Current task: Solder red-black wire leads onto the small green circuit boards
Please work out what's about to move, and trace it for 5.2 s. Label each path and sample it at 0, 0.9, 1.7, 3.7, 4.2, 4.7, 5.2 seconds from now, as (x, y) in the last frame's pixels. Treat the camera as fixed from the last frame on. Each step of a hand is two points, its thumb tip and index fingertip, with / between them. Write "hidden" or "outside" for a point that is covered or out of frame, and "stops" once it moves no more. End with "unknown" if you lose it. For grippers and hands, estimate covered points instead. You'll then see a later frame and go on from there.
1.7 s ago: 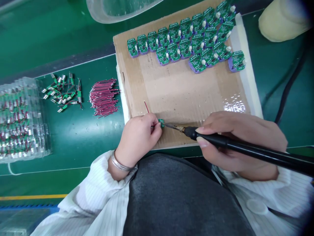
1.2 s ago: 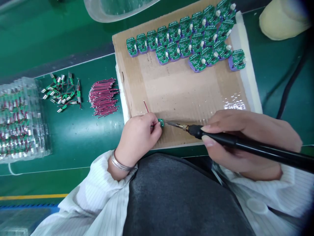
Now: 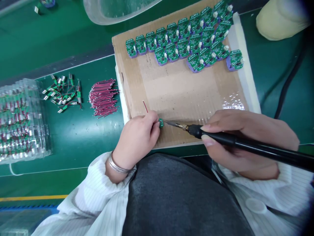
black soldering iron: (235, 142) (235, 140) (229, 140) (234, 129) (234, 141) (231, 140) (231, 140)
right hand: (208, 134)/(207, 131) (208, 134)/(208, 129) (199, 133)/(198, 132) (205, 128)/(211, 122) (201, 135)/(203, 132) stops

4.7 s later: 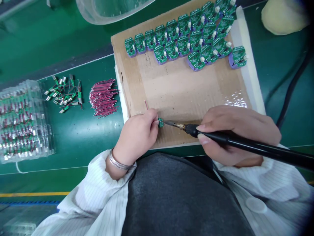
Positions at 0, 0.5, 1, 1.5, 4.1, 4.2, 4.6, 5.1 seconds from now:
black soldering iron: (231, 141) (231, 141) (231, 141) (237, 141) hidden (220, 124) (183, 129) (183, 126)
green circuit board on purple base: (160, 123) (160, 123) (160, 122) (160, 122) outside stops
green circuit board on purple base: hidden hidden hidden hidden (154, 114) (153, 117) (151, 128) (151, 128)
green circuit board on purple base: hidden hidden hidden hidden (169, 114) (167, 124) (171, 122) (171, 121)
left hand: (155, 122)/(157, 124) (155, 122)/(157, 124) (156, 122)/(157, 124) (156, 122)/(156, 125) (169, 138)/(174, 116) (165, 140)/(169, 120) (110, 120)/(113, 121) (101, 118)/(105, 119)

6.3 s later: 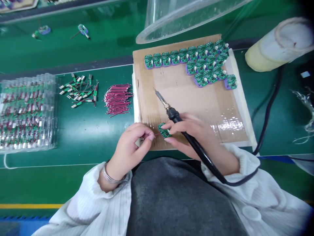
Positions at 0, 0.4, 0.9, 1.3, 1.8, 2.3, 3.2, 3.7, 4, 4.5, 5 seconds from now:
black soldering iron: (186, 133) (189, 133) (179, 139) (195, 137) (207, 139) (223, 150) (214, 153) (215, 156) (217, 157) (214, 156) (214, 157)
red-black wire lead: (156, 136) (162, 135) (159, 134) hidden hidden hidden hidden hidden hidden hidden hidden
left hand: (152, 136)/(154, 139) (156, 141)/(162, 138) (157, 136)/(159, 140) stops
right hand: (167, 138)/(169, 134) (166, 133)/(171, 133) (167, 136)/(163, 131) (181, 136)/(172, 129) (190, 138)/(182, 128) (198, 147)/(197, 143) (194, 147)/(192, 144) (194, 150)/(192, 148) (196, 150)/(195, 148) (193, 149)/(193, 148) (193, 149)/(192, 148)

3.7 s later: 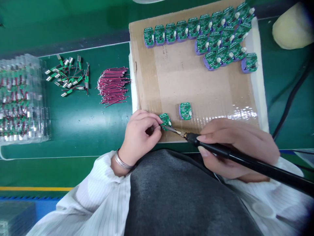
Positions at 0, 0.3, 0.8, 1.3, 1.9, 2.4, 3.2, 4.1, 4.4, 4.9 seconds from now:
black soldering iron: (230, 153) (233, 155) (229, 153) (228, 154) (228, 154) (244, 144) (184, 130) (180, 127) (179, 125) (188, 125)
small USB connector board with leads: hidden hidden hidden hidden hidden hidden hidden hidden (75, 88) (32, 69)
left hand: (158, 126)/(160, 132) (157, 127)/(160, 132) (158, 127)/(160, 132) (158, 126)/(160, 132) (158, 126)/(160, 132) (158, 126)/(160, 132) (158, 127)/(160, 131) (78, 95)/(82, 95) (80, 91)/(81, 90) (31, 74)/(21, 63)
right hand: (202, 144)/(200, 143) (205, 144)/(205, 143) (201, 144)/(202, 143) (201, 143)/(201, 143) (200, 142)/(200, 142) (211, 137)/(206, 130) (171, 127)/(166, 121) (163, 127)/(164, 117) (164, 126)/(164, 119) (173, 124)/(170, 119)

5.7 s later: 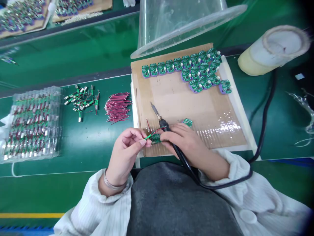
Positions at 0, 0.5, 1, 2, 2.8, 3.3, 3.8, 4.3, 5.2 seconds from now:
black soldering iron: (175, 146) (194, 140) (198, 140) (205, 140) (204, 140) (203, 140) (204, 139) (205, 139) (202, 142)
small USB connector board with leads: (148, 137) (160, 144) (162, 143) (165, 141) stops
left hand: (148, 140)/(142, 140) (157, 144)/(153, 144) (161, 143)/(159, 144) (164, 144)/(165, 148) (166, 142)/(164, 143) (164, 144)/(165, 147) stops
right hand: (167, 140)/(163, 139) (162, 144)/(174, 138) (163, 144)/(178, 136) (169, 143)/(184, 134) (171, 141)/(181, 135) (170, 143)/(179, 136) (170, 143)/(181, 132) (169, 142)/(181, 131) (169, 141)/(177, 135)

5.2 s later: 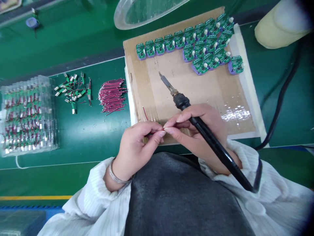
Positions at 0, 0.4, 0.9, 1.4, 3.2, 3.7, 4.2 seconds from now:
black soldering iron: (204, 130) (216, 133) (224, 132) (231, 132) hidden hidden hidden
left hand: (163, 132)/(163, 136) (156, 130)/(157, 134) (155, 129)/(155, 134) stops
right hand: (166, 130)/(175, 123) (188, 125)/(182, 117) unknown

